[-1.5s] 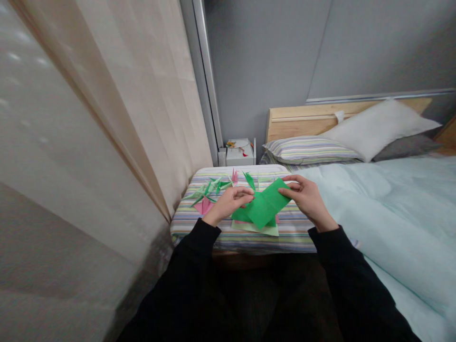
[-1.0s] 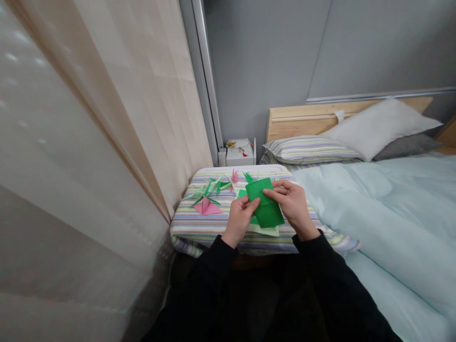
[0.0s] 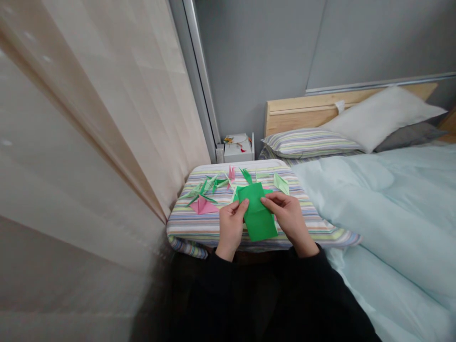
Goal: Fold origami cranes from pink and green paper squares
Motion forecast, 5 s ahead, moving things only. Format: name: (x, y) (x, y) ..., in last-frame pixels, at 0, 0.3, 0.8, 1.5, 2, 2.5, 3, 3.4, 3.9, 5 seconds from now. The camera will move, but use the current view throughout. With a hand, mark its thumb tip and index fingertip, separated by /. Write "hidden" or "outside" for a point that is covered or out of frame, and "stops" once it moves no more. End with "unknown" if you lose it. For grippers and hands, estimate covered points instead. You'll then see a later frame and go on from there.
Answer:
folded green origami paper: (257, 211) (255, 211) (254, 206) (247, 198) (247, 197) (244, 198) (255, 209) (259, 213) (257, 215) (258, 217)
left hand: (250, 201)/(250, 209) (246, 203)/(247, 209) (250, 196)/(250, 195) (250, 196)/(245, 192) (249, 196)/(243, 194) (251, 197)/(243, 193) (257, 205)/(254, 203) (252, 198)/(254, 203) (251, 197)/(252, 202) (250, 199)/(246, 210)

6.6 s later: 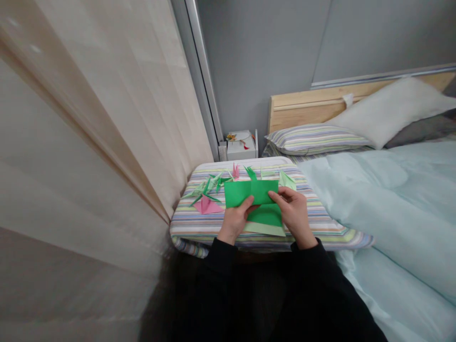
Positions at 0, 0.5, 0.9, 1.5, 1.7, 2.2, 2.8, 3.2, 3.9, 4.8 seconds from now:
right hand: (269, 193)/(272, 198) (262, 204)/(264, 200) (263, 199)/(267, 197) (274, 188)/(275, 196) (274, 188)/(275, 196) (272, 188)/(273, 194) (270, 188)/(271, 193) (269, 187)/(271, 194) stops

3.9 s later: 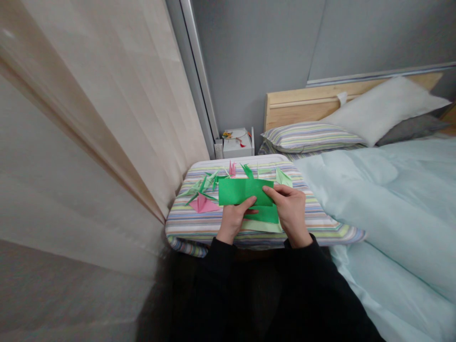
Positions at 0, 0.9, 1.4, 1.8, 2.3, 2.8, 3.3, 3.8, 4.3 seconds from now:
folded green origami paper: (247, 192) (245, 188) (251, 188) (250, 185) (239, 184) (244, 184) (255, 190) (267, 211) (265, 216)
left hand: (256, 198)/(253, 194) (252, 193)/(251, 192) (259, 193)/(256, 193) (263, 195)/(259, 202) (252, 191)/(248, 201) (255, 192)/(251, 203) (238, 186)/(236, 191) (259, 196)/(249, 205) (259, 198)/(255, 207)
right hand: (263, 187)/(268, 191) (263, 185)/(266, 193) (263, 189)/(268, 196) (260, 191)/(264, 201) (267, 191)/(268, 198) (257, 197)/(265, 211) (266, 204)/(270, 216) (276, 192)/(277, 185) (265, 199)/(272, 204)

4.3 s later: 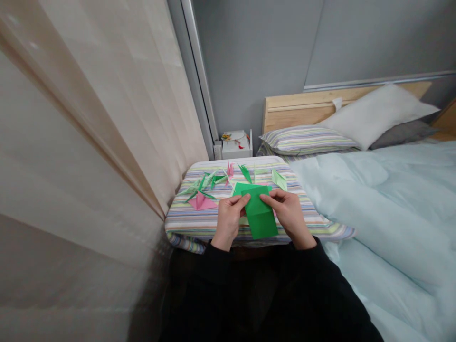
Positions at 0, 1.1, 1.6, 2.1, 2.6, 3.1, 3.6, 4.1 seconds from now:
left hand: (253, 195)/(250, 204) (257, 196)/(252, 204) (255, 199)/(252, 208) (257, 202)/(251, 214) (259, 202)/(262, 213) (264, 209)/(259, 225) (257, 211)/(249, 227) (262, 216)/(251, 228)
right hand: (259, 196)/(266, 201) (263, 192)/(265, 195) (262, 198)/(263, 192) (262, 201)/(263, 180) (251, 203)/(256, 189) (257, 200)/(261, 186) (274, 181)/(280, 174) (264, 190)/(264, 194)

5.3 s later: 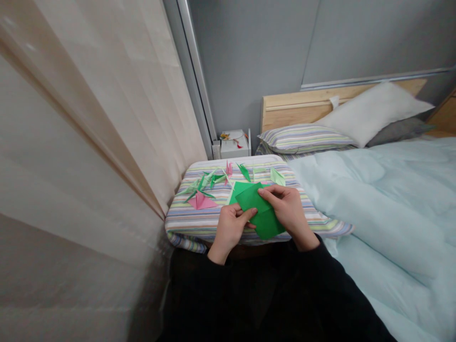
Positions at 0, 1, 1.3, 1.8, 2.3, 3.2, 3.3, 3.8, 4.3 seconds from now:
folded green origami paper: (260, 211) (260, 210) (260, 210) (257, 210) (257, 209) (254, 195) (256, 195) (257, 207) (256, 208)
left hand: (262, 209)/(257, 212) (261, 207)/(256, 213) (261, 207)/(254, 213) (255, 200)/(252, 200) (253, 195)/(247, 193) (249, 200)/(241, 189) (254, 204)/(245, 195) (261, 217)/(254, 219) (264, 212)/(260, 214)
right hand: (259, 191)/(259, 197) (261, 189)/(260, 194) (261, 189)/(260, 195) (254, 205)/(265, 211) (248, 216)/(250, 214) (265, 195)/(275, 185) (268, 191)/(280, 184) (263, 198)/(273, 191) (261, 196)/(271, 196)

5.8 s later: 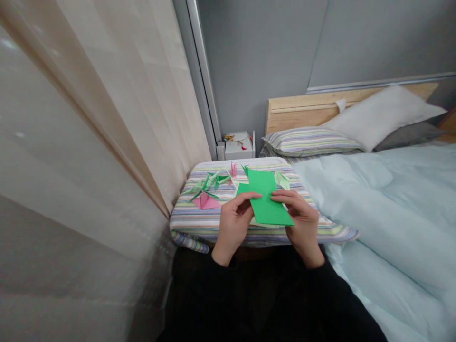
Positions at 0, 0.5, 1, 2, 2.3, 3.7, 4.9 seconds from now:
folded green origami paper: (268, 198) (266, 193) (261, 203) (264, 209) stops
left hand: (263, 206)/(262, 198) (258, 204)/(256, 205) (260, 200)/(254, 189) (260, 199)/(255, 195) (259, 199)/(250, 197) (259, 200)/(257, 208) (258, 198)/(257, 206)
right hand: (276, 203)/(272, 199) (268, 206)/(267, 206) (265, 209)/(269, 212) (268, 204)/(270, 212) (269, 203)/(272, 214) (270, 203)/(267, 209) (269, 202)/(265, 209)

